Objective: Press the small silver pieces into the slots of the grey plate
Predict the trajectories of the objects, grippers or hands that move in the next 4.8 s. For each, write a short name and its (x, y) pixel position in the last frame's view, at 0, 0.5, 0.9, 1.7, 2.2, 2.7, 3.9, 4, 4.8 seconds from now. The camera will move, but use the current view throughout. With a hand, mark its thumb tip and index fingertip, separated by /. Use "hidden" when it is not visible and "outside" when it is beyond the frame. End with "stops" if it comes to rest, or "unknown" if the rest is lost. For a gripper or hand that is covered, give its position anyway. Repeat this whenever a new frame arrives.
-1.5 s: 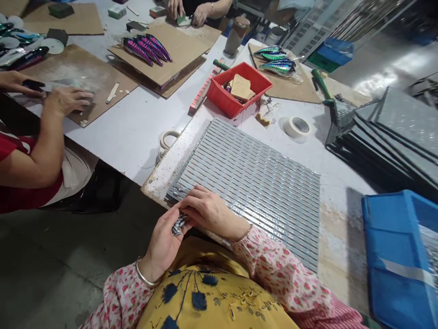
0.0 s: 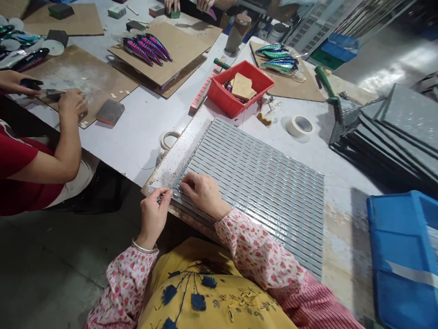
handful of small silver pieces: (160, 198) (162, 199) (162, 198) (171, 220) (181, 220) (179, 224) (182, 228) (180, 228) (177, 218)
left hand: (171, 193)/(172, 194) (174, 194)/(172, 196) (175, 194)/(172, 196) (175, 206)/(177, 204) (176, 201)/(188, 193) (183, 208)/(188, 204) (186, 211)/(187, 208) (185, 209)/(185, 206) (181, 205)/(181, 197)
right hand: (183, 183)/(184, 185) (182, 191)/(184, 192) (180, 190)/(184, 192) (186, 186)/(187, 188) (189, 210)/(182, 204) (195, 188)/(193, 190) (182, 179)/(184, 181) (183, 179)/(185, 180) (194, 180)/(196, 186)

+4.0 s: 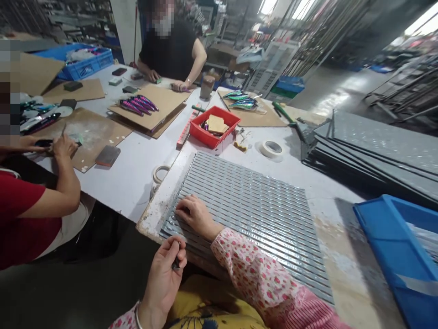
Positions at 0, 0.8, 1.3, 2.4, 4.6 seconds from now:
handful of small silver pieces: (176, 263) (173, 252) (176, 258) (177, 257) hidden
left hand: (179, 242)/(179, 239) (176, 238)/(176, 229) (180, 243)/(182, 236) (180, 239)/(182, 231) unknown
right hand: (177, 210)/(179, 212) (185, 212)/(188, 217) (179, 205)/(183, 210) (183, 207)/(185, 208) unknown

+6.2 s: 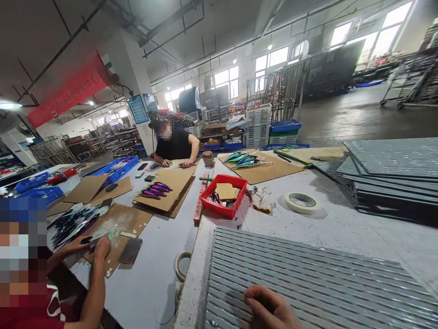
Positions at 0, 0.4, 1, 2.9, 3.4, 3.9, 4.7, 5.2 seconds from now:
left hand: (120, 222)/(125, 217) (121, 229)/(129, 224) (174, 261)/(181, 259) unknown
right hand: (247, 294)/(246, 298) (218, 258)/(218, 260) (221, 260)/(221, 263) (219, 265)/(218, 268) (190, 266)/(192, 266) (200, 280)/(204, 278) (217, 313)/(216, 315) (216, 312)/(218, 317)

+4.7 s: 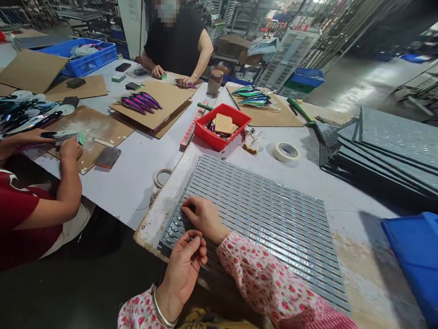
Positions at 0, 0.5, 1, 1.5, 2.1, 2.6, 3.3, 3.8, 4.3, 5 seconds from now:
handful of small silver pieces: hidden hidden hidden (184, 241) hidden hidden hidden (188, 241) (193, 245) (193, 248)
left hand: (200, 239)/(199, 235) (192, 236)/(191, 233) (185, 222)/(180, 223) (185, 227)/(185, 220) (198, 242)/(196, 239) (200, 241)/(197, 236) (194, 226)/(191, 224) (190, 225)/(191, 218) (195, 231)/(197, 225) (196, 226)/(195, 224)
right hand: (185, 208)/(183, 209) (184, 207)/(184, 210) (185, 220)/(188, 224) (199, 196)/(198, 202) (186, 203)/(185, 204) (185, 201)/(186, 202) (194, 224)/(197, 225) (193, 201)/(196, 204) (187, 197)/(190, 200) (194, 210)/(195, 211)

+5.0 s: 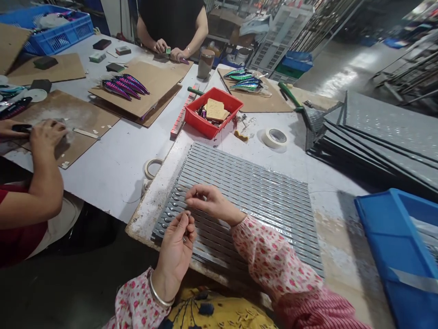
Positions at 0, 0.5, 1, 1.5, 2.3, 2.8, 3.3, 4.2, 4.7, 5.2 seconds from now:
handful of small silver pieces: (185, 238) (188, 230) (189, 231) (190, 235) (188, 232) hidden hidden (188, 238) (190, 232) (192, 226)
left hand: (188, 217)/(187, 215) (189, 217)/(190, 211) (191, 217)/(191, 211) (191, 216)/(190, 215) (190, 219)/(190, 216) (192, 223)/(191, 219) (191, 225)/(191, 222) (192, 218)/(192, 216) (192, 228)/(195, 232) (196, 221)/(195, 211)
right hand: (185, 200)/(186, 201) (187, 181)/(185, 184) (181, 184)/(182, 186) (194, 211)/(195, 211) (182, 182)/(182, 182) (179, 185)/(184, 188) (181, 189)/(184, 191) (180, 185)/(184, 187) unknown

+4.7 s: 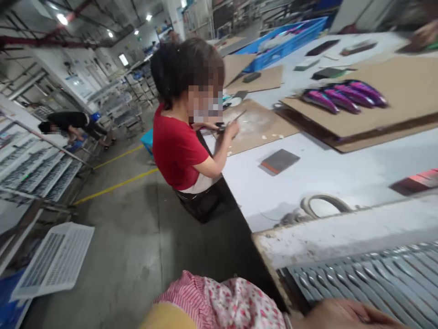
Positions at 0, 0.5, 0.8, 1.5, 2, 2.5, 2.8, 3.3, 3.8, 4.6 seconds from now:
handful of small silver pieces: (395, 328) (404, 327) (409, 327) (410, 328) (402, 318) (399, 317) (399, 316) (396, 321) (399, 318) (400, 319)
left hand: outside outside (432, 315)/outside outside/(437, 311) (417, 295)/(430, 299) (410, 299)/(433, 304) (401, 285)/outside (388, 274)/outside (416, 298)/outside (417, 301)/outside

